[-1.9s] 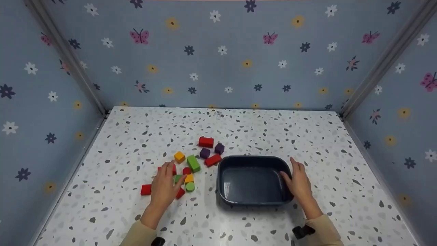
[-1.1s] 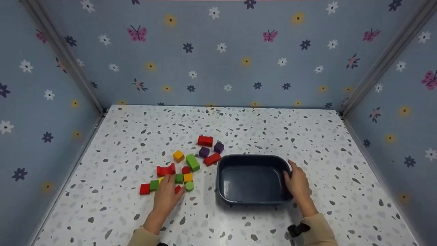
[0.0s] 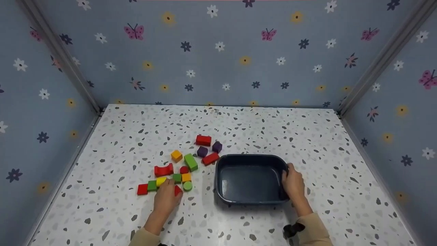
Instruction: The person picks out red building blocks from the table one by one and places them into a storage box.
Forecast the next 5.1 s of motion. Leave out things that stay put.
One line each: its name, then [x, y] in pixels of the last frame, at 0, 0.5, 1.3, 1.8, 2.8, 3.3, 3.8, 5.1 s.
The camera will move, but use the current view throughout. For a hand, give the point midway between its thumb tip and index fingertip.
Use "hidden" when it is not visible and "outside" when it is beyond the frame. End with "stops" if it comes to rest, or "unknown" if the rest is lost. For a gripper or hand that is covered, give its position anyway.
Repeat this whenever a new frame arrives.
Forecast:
red cube block: [178, 191] [178, 191] [181, 191] [191, 190] [218, 183] [229, 183] [233, 187] hidden
left hand: [174, 184] [174, 185] [180, 184] [189, 184] [217, 177] [226, 178] [229, 182] [230, 186]

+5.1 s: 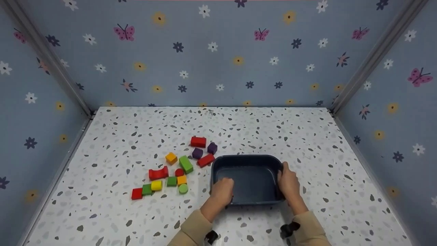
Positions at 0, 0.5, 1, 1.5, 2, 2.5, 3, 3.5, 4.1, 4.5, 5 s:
left hand: [226, 187] [226, 186] [226, 187] [225, 187] [226, 187] [228, 180] [228, 176] [220, 174] [201, 168] [188, 168] [176, 166]

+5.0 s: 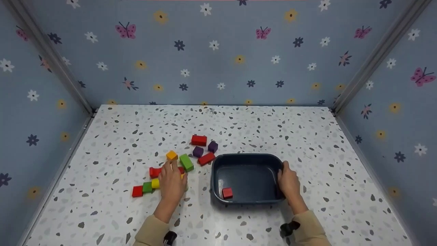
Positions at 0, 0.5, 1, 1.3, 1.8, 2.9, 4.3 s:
red arch block: [156, 172] [156, 172] [156, 172] [166, 169] [165, 169] [165, 167] [182, 165]
left hand: [177, 164] [168, 163] [162, 163] [159, 163] [159, 163] [160, 164] [177, 161]

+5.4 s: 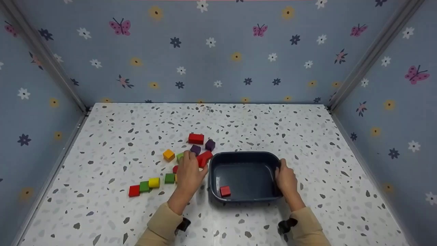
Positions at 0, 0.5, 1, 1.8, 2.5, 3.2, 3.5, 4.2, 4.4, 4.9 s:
red arch block: [201, 163] [213, 165] [222, 169] [233, 174] [233, 176] [233, 177] [233, 177] [233, 178] hidden hidden
left hand: [196, 157] [208, 159] [216, 164] [227, 168] [226, 169] [224, 170] [225, 170] [224, 170] [224, 171] [226, 168]

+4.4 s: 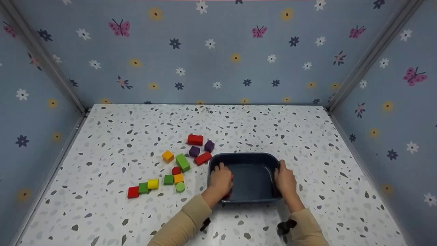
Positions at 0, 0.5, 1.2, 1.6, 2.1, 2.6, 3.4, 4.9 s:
left hand: [223, 172] [226, 169] [229, 163] [225, 161] [214, 165] [199, 166] [166, 170] [139, 184]

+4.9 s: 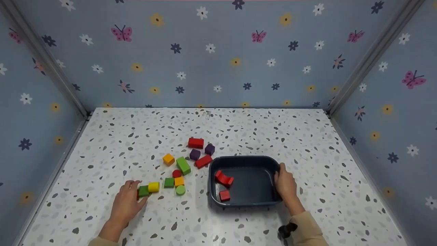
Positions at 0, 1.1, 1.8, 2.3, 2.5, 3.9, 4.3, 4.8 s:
red cube block: hidden [136, 194] [136, 195] [141, 192] [146, 190] [173, 185] [178, 184] [187, 182]
left hand: [139, 187] [134, 191] [133, 191] [139, 186] [144, 185] [172, 180] [177, 179] [186, 176]

